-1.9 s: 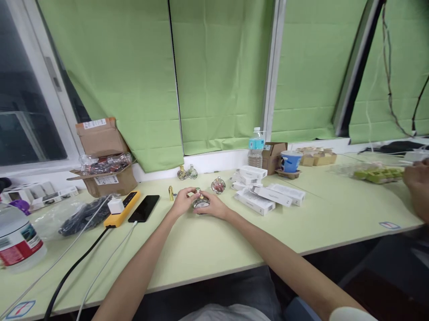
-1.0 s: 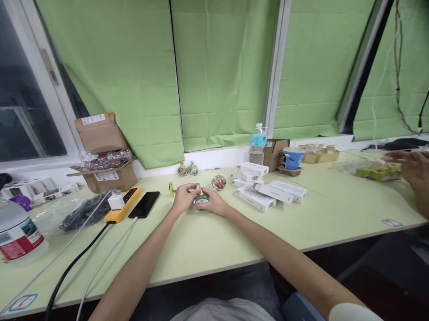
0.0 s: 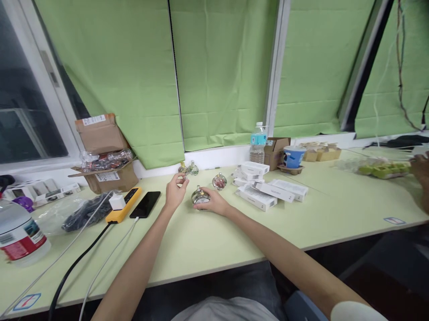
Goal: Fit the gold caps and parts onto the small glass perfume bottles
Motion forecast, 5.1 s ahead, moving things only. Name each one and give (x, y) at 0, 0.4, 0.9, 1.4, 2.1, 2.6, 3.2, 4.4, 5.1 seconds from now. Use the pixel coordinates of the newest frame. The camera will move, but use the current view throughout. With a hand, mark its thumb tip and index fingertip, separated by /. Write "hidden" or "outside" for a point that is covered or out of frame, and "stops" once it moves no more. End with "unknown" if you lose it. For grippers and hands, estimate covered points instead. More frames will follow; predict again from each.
small silver cap: (183, 179) (179, 180) (175, 184) (175, 187) (175, 188) (174, 188) (175, 188) hidden hidden
left hand: (189, 181)/(186, 176) (182, 182)/(181, 178) (176, 187)/(178, 182) (176, 189)/(179, 185) (176, 188)/(178, 187) (176, 188)/(177, 188) (176, 189)/(177, 188) (189, 191)/(195, 189) (198, 187)/(200, 187)

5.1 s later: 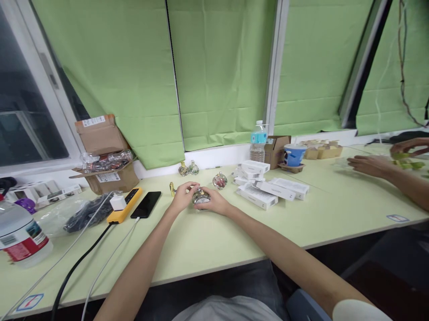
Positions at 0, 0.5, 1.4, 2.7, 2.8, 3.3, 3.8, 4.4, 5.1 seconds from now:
round clear glass perfume bottle: (201, 198) (201, 197) (200, 197) (201, 197) (202, 196) (208, 190) (212, 187) stops
small silver cap with dark opening: (190, 190) (190, 191) (190, 196) (190, 193) (188, 193) (192, 197) (187, 195) (183, 196) (183, 196)
left hand: (198, 187)/(201, 187) (198, 186)/(200, 185) (179, 187)/(179, 188) (192, 189)/(195, 191) (191, 192)/(195, 192) (194, 200)/(197, 194) (191, 199)/(190, 198) (186, 197)/(184, 198) (183, 199)/(182, 197)
right hand: (197, 209)/(196, 193) (196, 209)/(196, 193) (197, 209)/(197, 194) (197, 209)/(197, 194) (197, 207)/(198, 192) (202, 196)/(209, 186) (206, 191)/(213, 181) (211, 194)/(220, 175) (211, 190)/(224, 175)

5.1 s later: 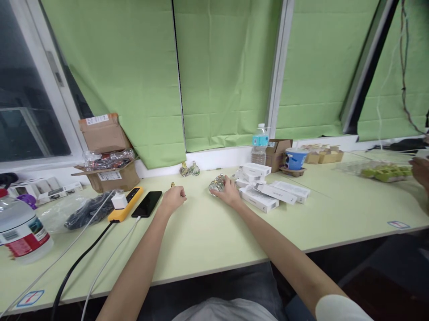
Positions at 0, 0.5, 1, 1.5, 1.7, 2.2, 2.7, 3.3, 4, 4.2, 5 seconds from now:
round clear glass perfume bottle: (216, 187) (216, 186) (216, 186) (216, 187) (214, 188) (201, 192) stops
pink-tinted glass perfume bottle: (221, 182) (222, 181) (222, 181) (219, 181) (217, 182) (206, 193) (200, 188) stops
left hand: (184, 199)/(183, 198) (178, 199)/(178, 196) (179, 196)/(181, 194) (206, 204)/(204, 192) (208, 203)/(202, 189) (211, 200)/(196, 181) (212, 207)/(197, 183) (210, 207)/(200, 184) stops
right hand: (212, 191)/(225, 177) (212, 192)/(225, 177) (213, 192)/(224, 178) (213, 194)/(223, 176) (211, 197)/(219, 177) (204, 210)/(204, 183) (202, 216)/(204, 183) (201, 214)/(201, 184) stops

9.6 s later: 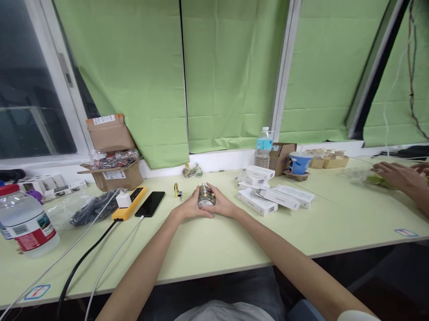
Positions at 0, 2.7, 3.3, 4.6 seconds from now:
round clear glass perfume bottle: (206, 199) (220, 185) stops
pink-tinted glass perfume bottle: (206, 191) (229, 182) stops
glass perfume bottle with gold tops: (187, 171) (186, 164) (196, 195) (204, 201)
glass perfume bottle with silver tops: (198, 171) (196, 163) (220, 184) (220, 199)
right hand: (204, 211)/(208, 183) (194, 168)/(196, 164) (219, 192)/(218, 187) (216, 205)/(216, 194)

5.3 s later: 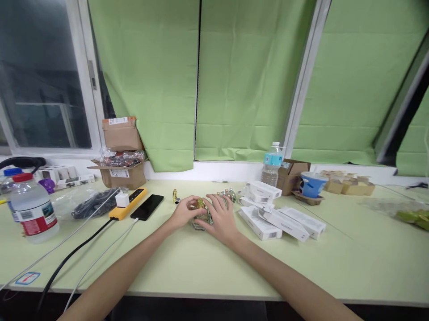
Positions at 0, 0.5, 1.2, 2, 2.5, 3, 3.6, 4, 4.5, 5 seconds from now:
small gold cap: hidden hidden hidden (194, 206) (193, 206) (192, 206) (192, 207) (188, 199) (162, 195) (164, 199)
left hand: (207, 212)/(205, 203) (207, 214)/(206, 204) (207, 215)/(204, 211) (206, 211)/(202, 210) (206, 211)/(198, 209) (207, 213)/(197, 208) (203, 209)/(200, 207) (195, 198)/(194, 199) (166, 189)/(165, 198) (168, 199)/(168, 201)
right hand: (200, 219)/(202, 202) (200, 219)/(203, 214) (199, 221)/(204, 218) stops

